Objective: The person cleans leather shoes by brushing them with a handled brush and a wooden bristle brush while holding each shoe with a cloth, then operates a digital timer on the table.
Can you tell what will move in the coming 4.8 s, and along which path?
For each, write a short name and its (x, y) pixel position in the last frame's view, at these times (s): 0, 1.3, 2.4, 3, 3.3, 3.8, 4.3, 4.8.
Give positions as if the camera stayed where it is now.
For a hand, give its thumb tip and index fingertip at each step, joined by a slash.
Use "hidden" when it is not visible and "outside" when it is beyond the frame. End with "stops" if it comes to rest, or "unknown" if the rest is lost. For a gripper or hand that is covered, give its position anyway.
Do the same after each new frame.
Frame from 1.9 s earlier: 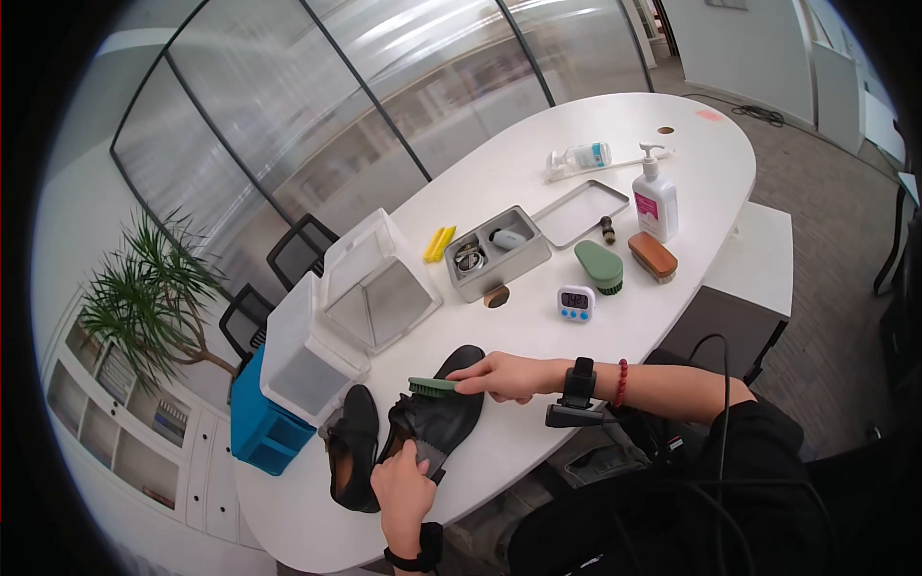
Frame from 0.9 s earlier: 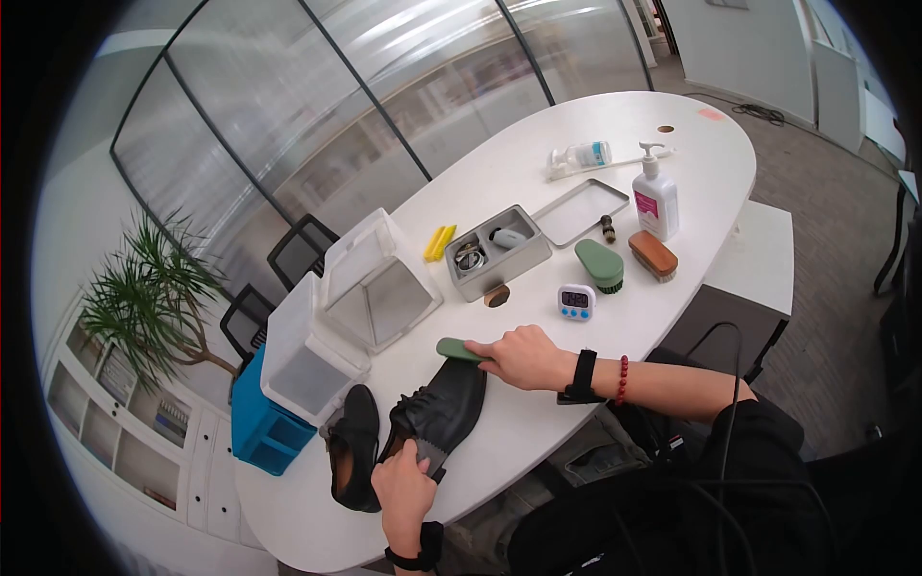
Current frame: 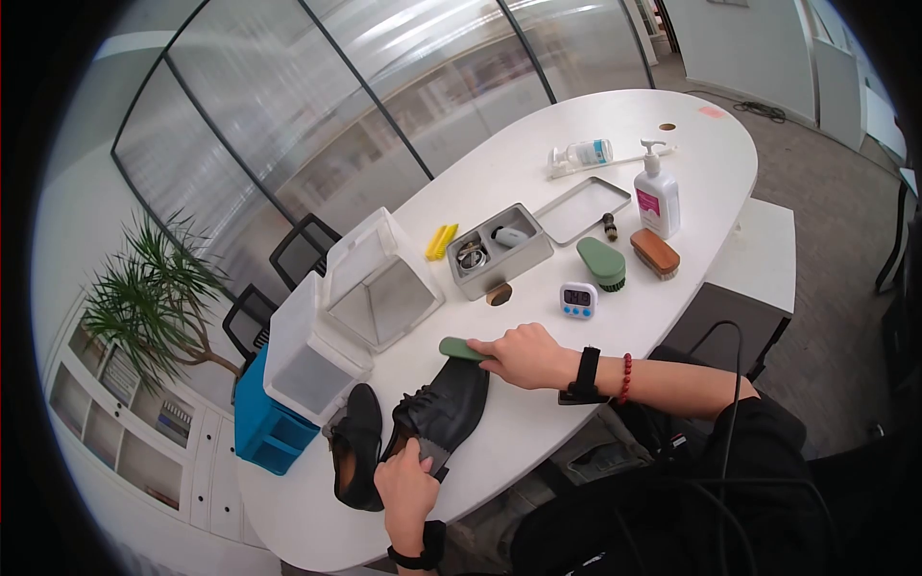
green long-handled brush: (473, 351) (459, 377) (456, 343) (457, 379) (452, 353) (449, 360) (455, 376) (463, 368)
right hand: (486, 366)/(475, 345) (479, 387)/(468, 369) (474, 356)/(465, 331) (473, 386)/(459, 373) (469, 362)/(462, 342) (471, 369)/(459, 353) (473, 376)/(461, 361) (477, 374)/(463, 356)

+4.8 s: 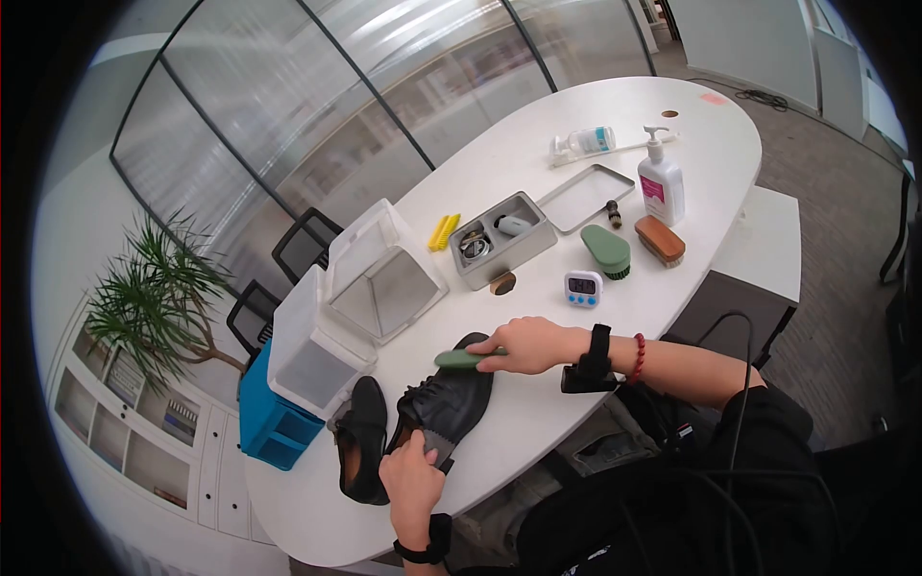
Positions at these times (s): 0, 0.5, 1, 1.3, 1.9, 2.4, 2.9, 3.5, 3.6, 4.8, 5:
green long-handled brush: (467, 359) (476, 328) (429, 344) (476, 328) (464, 374) (463, 346) (474, 325) (452, 380) (476, 349) (472, 354) (439, 341)
right hand: (482, 364)/(467, 347) (487, 342)/(474, 321) (455, 359)/(435, 337) (488, 346)/(477, 325) (476, 372)/(458, 353) (481, 361)/(467, 341) (486, 343)/(479, 323) (470, 384)/(454, 364) (484, 365)/(469, 345) (489, 360)/(483, 346) (462, 354)/(449, 335)

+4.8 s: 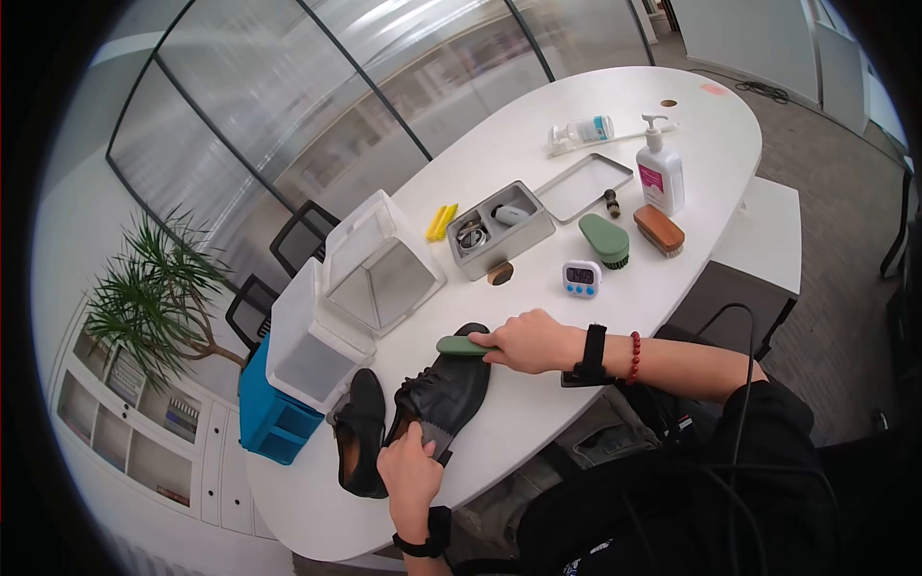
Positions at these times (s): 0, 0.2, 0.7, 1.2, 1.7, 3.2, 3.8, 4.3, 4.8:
green long-handled brush: (470, 346) (436, 332) (454, 313) (453, 365) (470, 350) (468, 345) (483, 334) (494, 337) (513, 354)
right hand: (486, 351)/(481, 337) (459, 346)/(446, 326) (477, 326)/(470, 308) (469, 361)/(450, 343) (489, 357)/(487, 340) (498, 349)/(471, 330) (478, 318)/(446, 283) (467, 307)/(440, 278) (475, 320)/(443, 286)

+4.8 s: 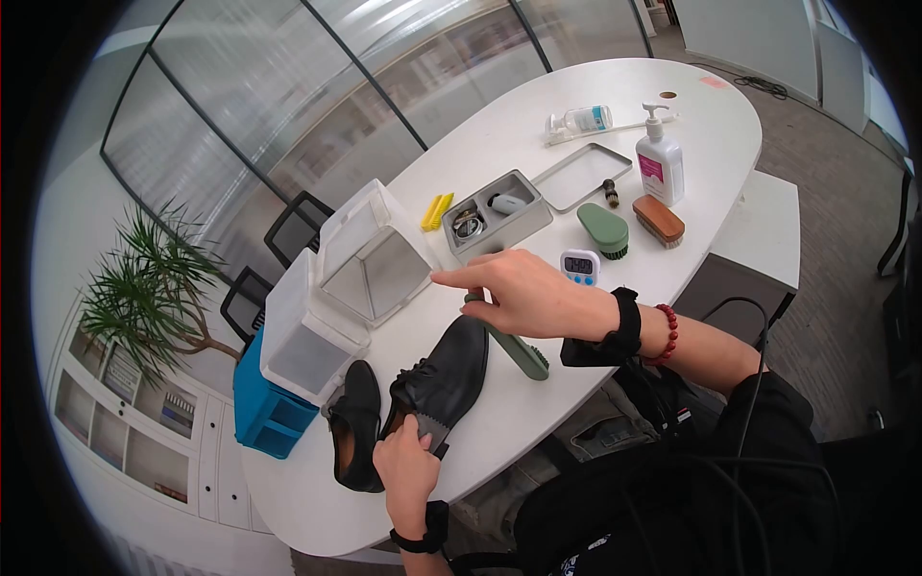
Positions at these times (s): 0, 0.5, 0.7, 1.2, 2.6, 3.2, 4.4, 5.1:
green long-handled brush: (511, 346) (515, 378) (505, 358) (501, 365) (511, 358) (533, 386) (505, 379) (511, 364)
right hand: (472, 310)/(439, 275) (476, 333)/(444, 276) (469, 327)/(435, 265) (454, 356)/(414, 298) (449, 336)/(439, 288) (459, 341)/(434, 297) (442, 360)/(419, 335) (443, 335)/(419, 289)

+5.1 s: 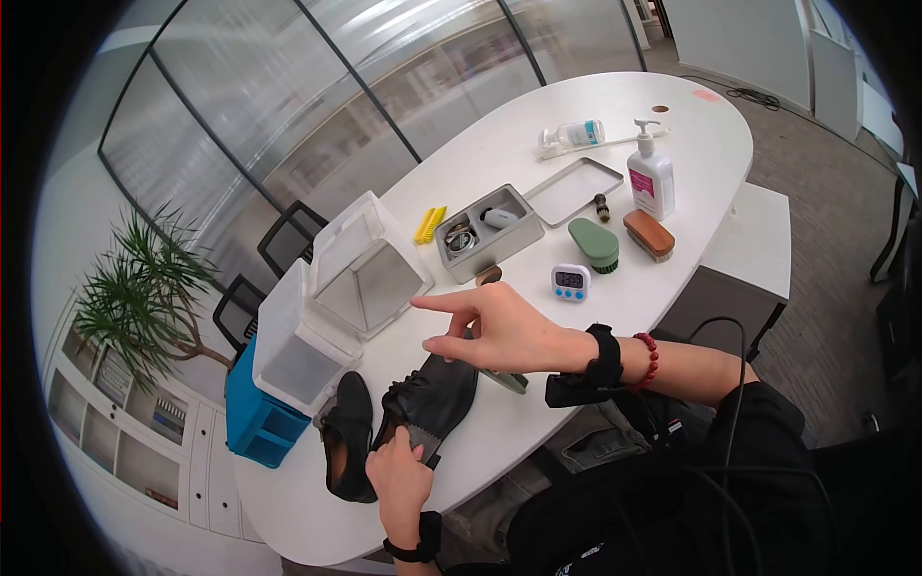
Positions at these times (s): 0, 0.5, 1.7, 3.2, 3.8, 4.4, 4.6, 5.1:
green long-handled brush: (503, 377) (500, 374) (524, 363) (515, 345) (427, 353) (447, 353) (443, 351) (442, 347)
right hand: (436, 349)/(412, 303) (445, 350)/(428, 326) (459, 306)/(454, 302) (483, 298)/(481, 292) (462, 326)/(468, 316) (476, 361)/(497, 351) (477, 355)/(468, 336) (470, 350)/(464, 331)

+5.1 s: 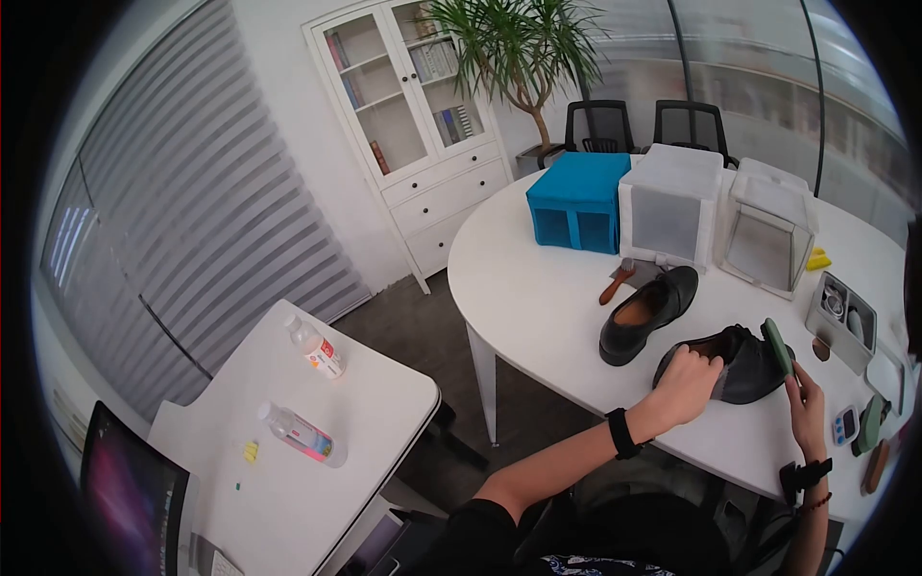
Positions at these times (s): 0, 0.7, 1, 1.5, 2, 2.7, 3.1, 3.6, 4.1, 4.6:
green long-handled brush: (779, 351) (784, 352) (794, 350) (787, 361) (793, 358) (766, 388) (796, 369) (807, 369) (732, 411) (737, 402)
black leather lace-up shoe: (732, 364) (735, 363) (737, 363) (741, 365) (744, 366) (739, 380) (730, 395) stops
left hand: (699, 386)/(707, 369) (699, 387)/(707, 371) (705, 383)/(709, 372) (703, 380)/(708, 373) (707, 380)/(711, 375) (705, 428)/(705, 433) (708, 426)/(704, 433) (706, 427)/(703, 434) (732, 442)/(726, 446) (710, 439)/(709, 444)
right hand: (791, 379)/(796, 362) (799, 380)/(801, 358) (801, 372)/(805, 352) (793, 386)/(793, 371) (802, 382)/(802, 367) (777, 418)/(775, 396) (797, 402)/(800, 372) (804, 401)/(808, 372) (739, 453)/(740, 415) (744, 440)/(747, 408)

